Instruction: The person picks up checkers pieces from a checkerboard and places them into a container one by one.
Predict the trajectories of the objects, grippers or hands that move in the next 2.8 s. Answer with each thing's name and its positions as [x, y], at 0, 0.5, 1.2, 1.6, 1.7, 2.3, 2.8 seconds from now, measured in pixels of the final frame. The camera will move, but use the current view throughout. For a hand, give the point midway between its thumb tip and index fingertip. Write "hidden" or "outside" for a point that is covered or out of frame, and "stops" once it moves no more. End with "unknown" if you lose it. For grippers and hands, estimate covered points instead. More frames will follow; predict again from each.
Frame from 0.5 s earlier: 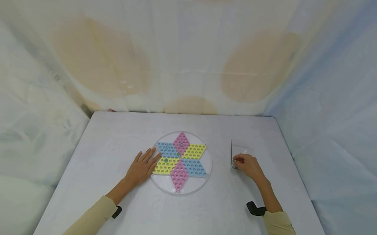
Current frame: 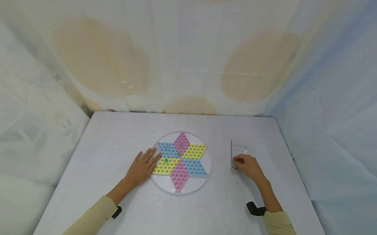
right hand: [237, 163] [237, 163] [238, 158] [230, 154] [227, 153] [208, 152] unknown

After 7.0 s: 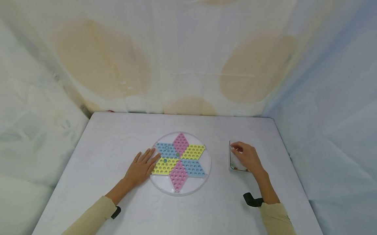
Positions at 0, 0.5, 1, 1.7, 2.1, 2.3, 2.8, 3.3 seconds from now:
pale blue clear glass marble: [232, 148] [237, 156] [236, 160] [235, 162] stops
right hand: [235, 148] [238, 157] [238, 162] stops

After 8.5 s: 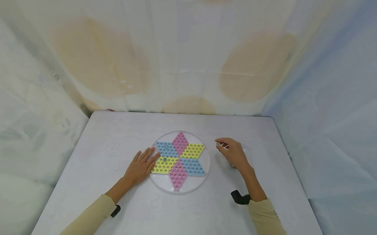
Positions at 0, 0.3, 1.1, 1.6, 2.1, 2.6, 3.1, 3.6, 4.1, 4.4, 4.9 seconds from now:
green glass marble: [218, 144] [225, 146] [237, 156] [234, 157] [232, 158] [232, 159] [231, 160] [231, 160] [231, 160] hidden hidden
right hand: [219, 144] [226, 147] [239, 156] [237, 158] [235, 159] [235, 159] [235, 160] [235, 157] [231, 149] [223, 148] [208, 148]

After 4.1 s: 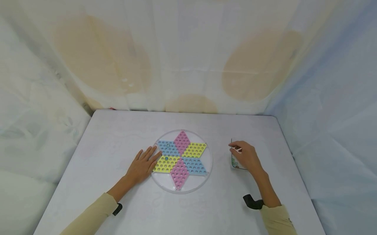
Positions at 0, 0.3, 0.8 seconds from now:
right hand: [233, 148] [225, 147] [210, 147]

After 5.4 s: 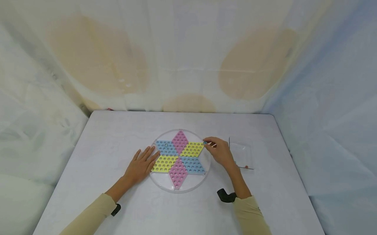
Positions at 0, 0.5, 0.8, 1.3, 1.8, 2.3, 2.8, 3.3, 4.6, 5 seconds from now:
blue glass marble: hidden [218, 144] [227, 147] [234, 151] [235, 155] [235, 156] [233, 157] [233, 157] [234, 159] hidden

